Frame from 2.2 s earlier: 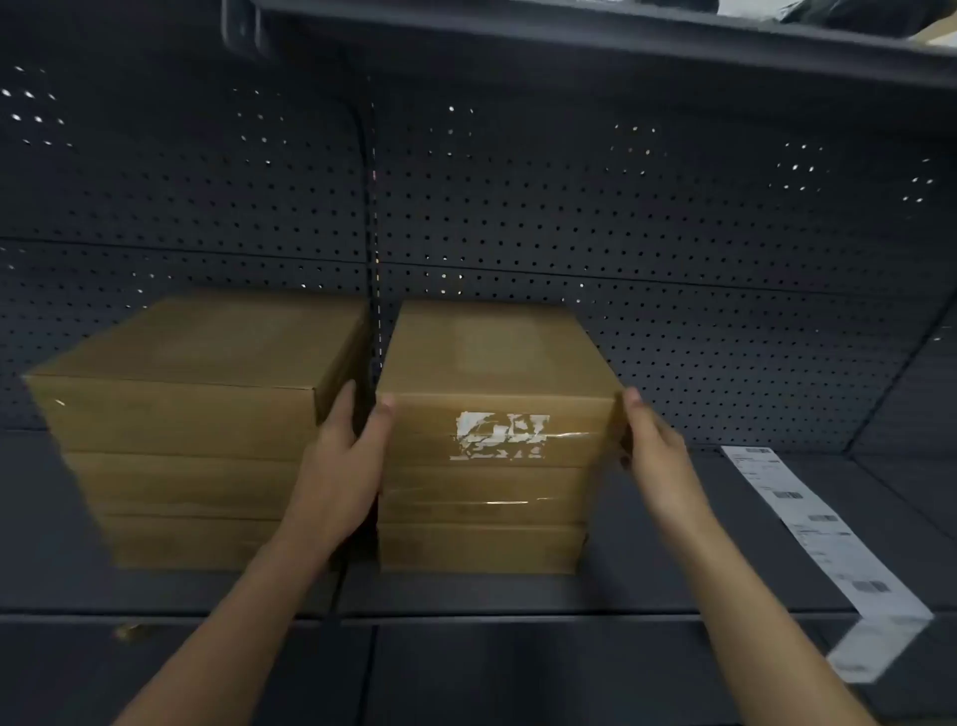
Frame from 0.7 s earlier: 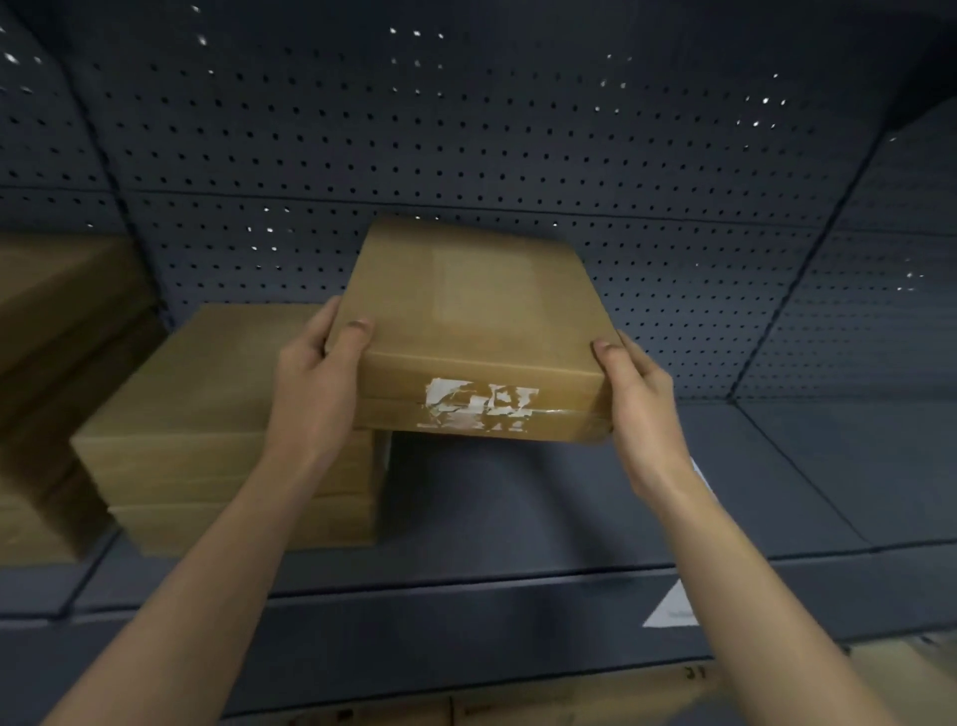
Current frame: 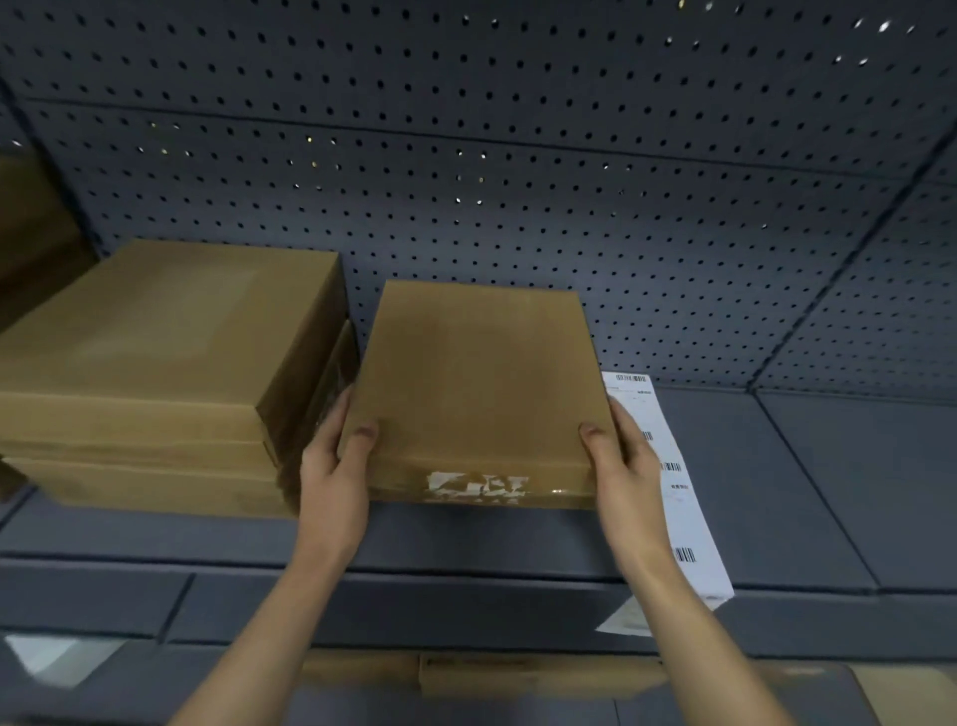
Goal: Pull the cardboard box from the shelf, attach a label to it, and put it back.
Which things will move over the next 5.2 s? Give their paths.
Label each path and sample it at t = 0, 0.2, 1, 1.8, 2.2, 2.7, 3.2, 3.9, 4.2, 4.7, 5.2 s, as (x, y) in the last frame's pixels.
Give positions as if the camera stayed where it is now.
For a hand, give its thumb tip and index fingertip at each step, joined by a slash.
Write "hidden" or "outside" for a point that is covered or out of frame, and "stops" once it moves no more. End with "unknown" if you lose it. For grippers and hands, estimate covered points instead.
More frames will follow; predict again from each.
cardboard box with torn sticker residue: (478, 392) (473, 417) (467, 421) (486, 435) stops
white shipping label: (628, 618) (628, 618) (628, 618) (673, 618) (673, 623) (704, 648) (697, 631) (692, 607) (720, 624) (733, 542) (776, 458)
strip of shipping labels: (673, 486) (673, 486) (673, 486) (646, 481) (642, 483) (647, 468) (651, 458) (650, 455) (651, 448) (641, 428) (617, 434)
left hand: (365, 420)/(363, 378) (372, 446)/(363, 409) (378, 448)/(368, 401) (648, 635)/(641, 631) (639, 613)/(630, 624) (676, 605)/(688, 582) (684, 588)/(712, 559) (706, 538)/(715, 555) (702, 540)/(711, 555) (688, 539)/(703, 558) (667, 546)/(677, 564)
right hand: (588, 426)/(583, 393) (572, 456)/(572, 423) (582, 449)/(589, 434) (745, 593)/(731, 597) (729, 603)/(721, 598) (690, 582)/(681, 551) (701, 575)/(692, 550) (729, 558)/(720, 554) (747, 551)/(740, 548) (801, 474)/(812, 481) (840, 372)/(845, 369)

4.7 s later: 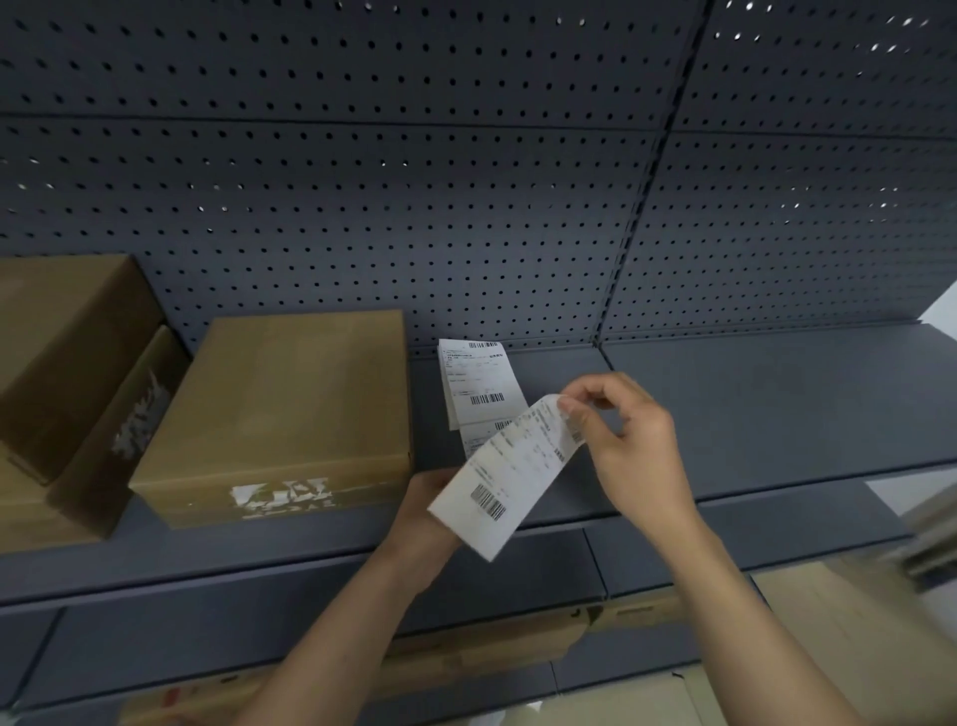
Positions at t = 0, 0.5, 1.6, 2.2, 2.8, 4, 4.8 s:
white shipping label: (508, 476) (538, 391) (491, 289) (364, 394) (225, 344) (263, 353) (272, 361)
strip of shipping labels: (481, 392) (470, 402) (498, 467) (439, 395) stops
left hand: (496, 484)/(501, 498) (489, 496)/(499, 511) (476, 507)/(479, 531) (325, 381)/(325, 367) (177, 359)/(186, 358) (224, 383)/(231, 357) (243, 408)/(235, 364)
right hand: (564, 403)/(561, 405) (582, 304)/(578, 300) (567, 226)/(552, 215) (383, 303)/(366, 300) (300, 298)/(321, 267) (315, 364)/(322, 366) (321, 375)/(328, 375)

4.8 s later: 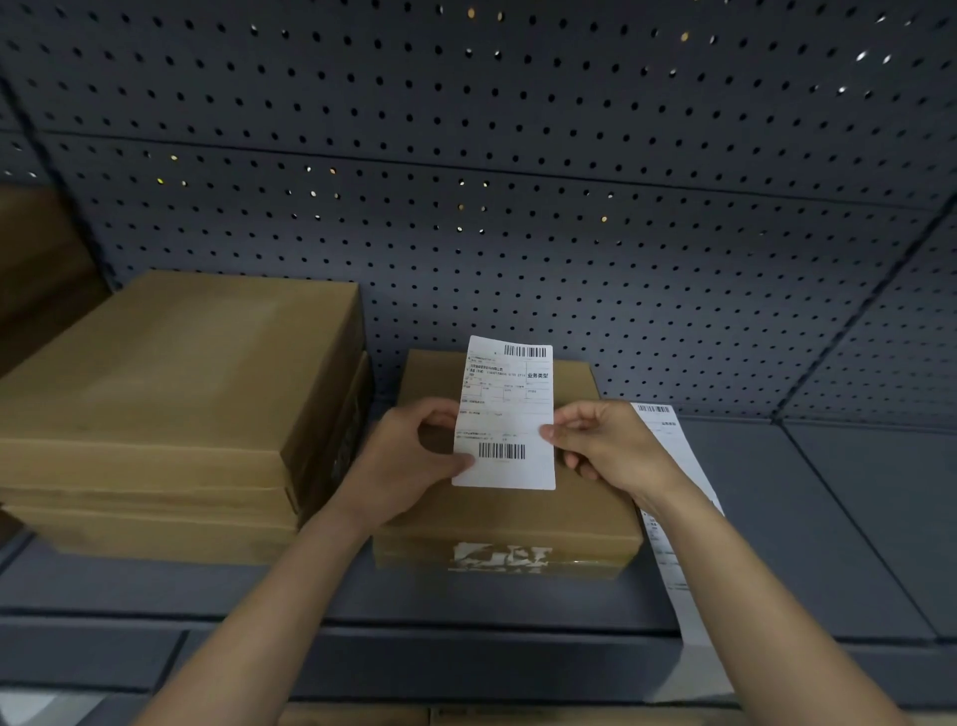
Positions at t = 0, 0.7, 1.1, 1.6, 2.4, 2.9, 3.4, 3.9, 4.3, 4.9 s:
white shipping label: (505, 413) (508, 414) (510, 416) (517, 415) (519, 429) (513, 418) (507, 408) (486, 412) stops
left hand: (474, 458)/(475, 412) (471, 463)/(472, 410) (470, 465)/(475, 407) (470, 461)/(473, 398) (475, 450)/(433, 385) (472, 401)/(434, 362) (469, 374)/(436, 352) (453, 369)/(432, 341) (433, 428)/(407, 397) (430, 430)/(421, 404)
right hand: (541, 431)/(543, 431) (540, 436)/(543, 433) (538, 443)/(542, 436) (537, 442)/(536, 424) (532, 473)/(551, 403) (531, 404)/(552, 371) (529, 377)/(549, 370) (540, 369)/(553, 364) (517, 539)/(490, 451) (507, 436)/(493, 377)

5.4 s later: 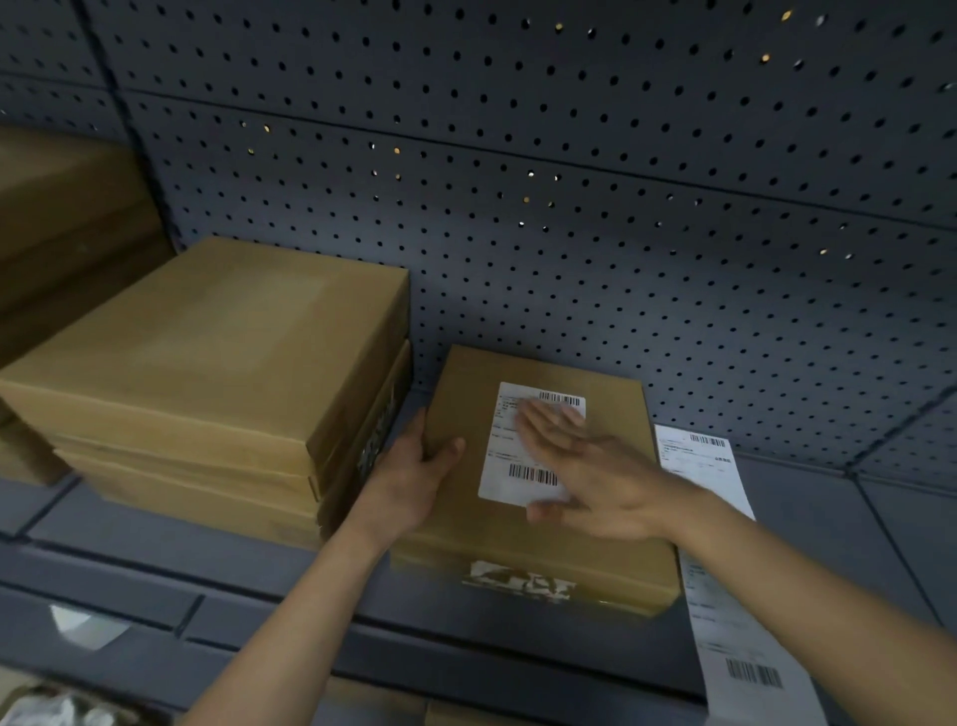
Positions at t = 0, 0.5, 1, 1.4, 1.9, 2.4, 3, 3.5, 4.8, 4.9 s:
cardboard box with torn sticker residue: (538, 476) (538, 476) (538, 476) (538, 476) (538, 476) (538, 476) (538, 476) (538, 476) (585, 488) (618, 499)
left hand: (463, 432)/(456, 405) (451, 428)/(453, 407) (447, 428)/(445, 403) (433, 419)/(430, 402) (432, 421)/(433, 403) (429, 419)/(429, 400) (432, 419)/(433, 398) (434, 412)/(432, 397) (464, 492)/(455, 448) (497, 499)/(498, 452)
right hand: (520, 510)/(519, 408) (500, 583)/(485, 449) (500, 427)/(510, 361) (466, 545)/(461, 416) (464, 525)/(460, 416) (464, 446)/(480, 365) (514, 513)/(516, 407) (555, 435)/(582, 364) (718, 561)/(714, 520) (760, 581)/(755, 538)

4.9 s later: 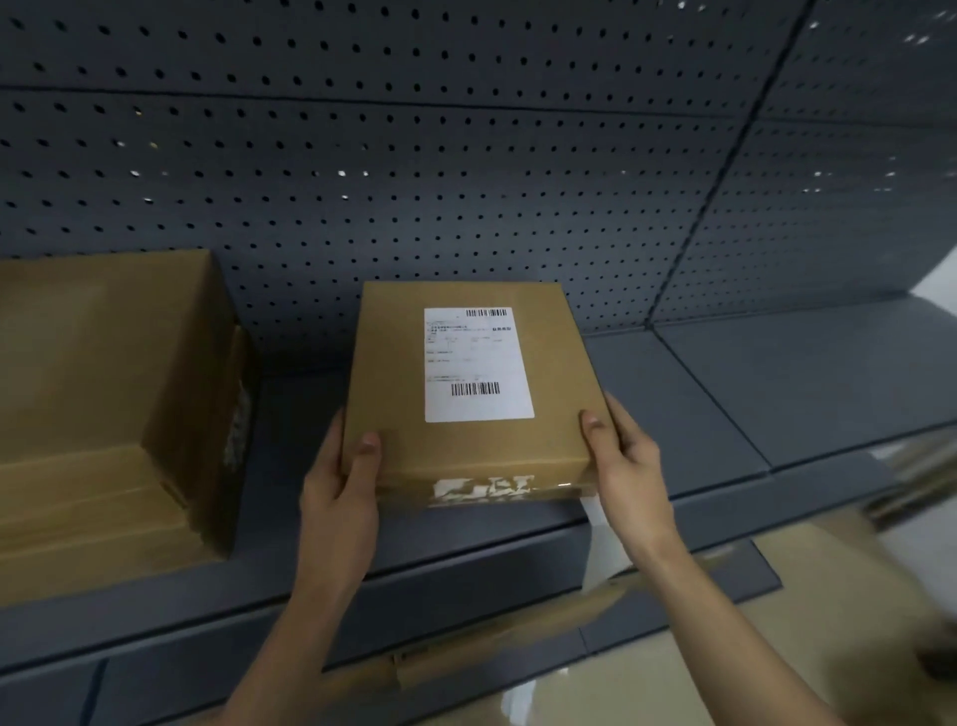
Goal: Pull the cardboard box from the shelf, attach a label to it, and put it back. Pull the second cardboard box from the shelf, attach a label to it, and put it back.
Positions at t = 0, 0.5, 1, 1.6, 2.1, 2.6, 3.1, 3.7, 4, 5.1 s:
cardboard box with torn sticker residue: (471, 389) (662, 379) (764, 377) (725, 356) (716, 359) (703, 357) (715, 342) stops
cardboard box with clear tape: (97, 374) (97, 374) (97, 374) (97, 374) (97, 374) (97, 374) (97, 374) (97, 374) (97, 374) outside
left hand: (370, 431)/(360, 394) (604, 412)/(596, 371) (763, 408)/(734, 371) (738, 376)/(725, 349) (754, 379)/(743, 356) (753, 366)/(715, 359) (694, 427)/(646, 414) outside outside outside
right hand: (590, 412)/(581, 384) (814, 424)/(802, 391) (930, 408)/(911, 381) (860, 359)/(844, 342) (854, 353)/(835, 335) (842, 346)/(828, 321) (738, 364)/(710, 342) outside/(343, 680) outside/(135, 708) (80, 398)/(187, 345)

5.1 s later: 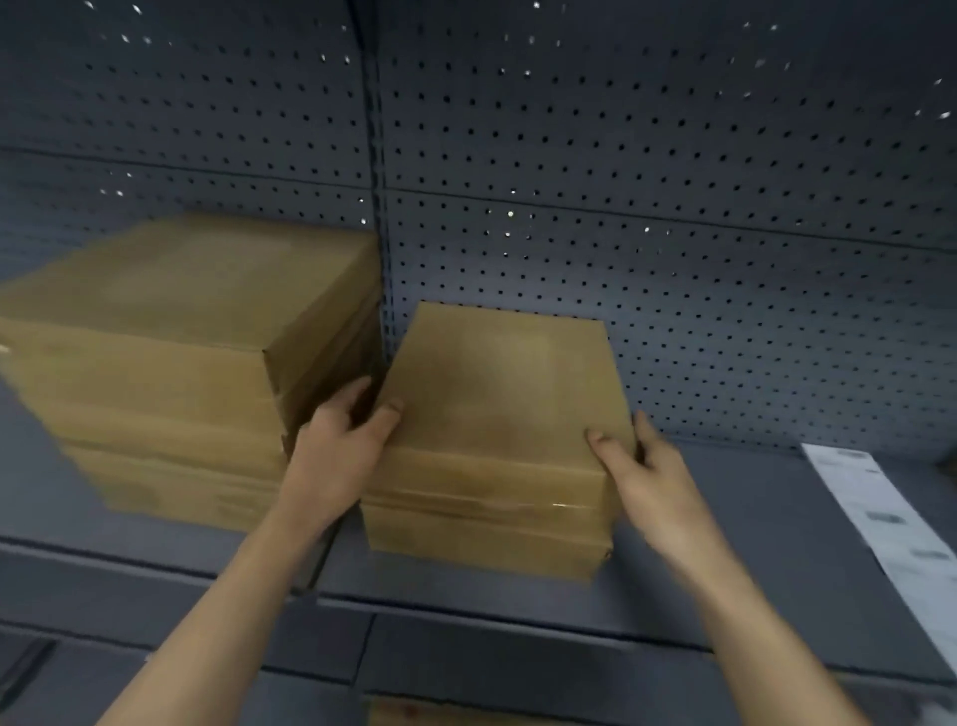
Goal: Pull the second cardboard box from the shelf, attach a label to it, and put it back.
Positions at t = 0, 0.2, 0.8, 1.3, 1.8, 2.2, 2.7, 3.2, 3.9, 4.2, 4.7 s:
cardboard box with clear tape: (501, 404) (497, 406) (557, 406) (775, 456) (772, 493) (762, 494) (763, 496) stops
strip of shipping labels: (890, 531) (890, 531) (890, 531) (890, 531) (890, 531) (890, 531) (890, 531) (890, 531) (908, 578) (911, 580) (926, 586)
left hand: (398, 392)/(371, 368) (393, 394)/(396, 383) (445, 397)/(441, 370) (685, 456)/(665, 430) (696, 505)/(662, 479) (695, 499)/(668, 474) (700, 498)/(658, 450) (871, 515)/(878, 485) outside outside outside
right hand: (589, 428)/(627, 400) (597, 430)/(599, 407) (676, 439)/(673, 417) (939, 511)/(921, 478) (909, 541)/(887, 507) (885, 531)/(874, 505) (899, 528)/(879, 509) outside outside outside outside

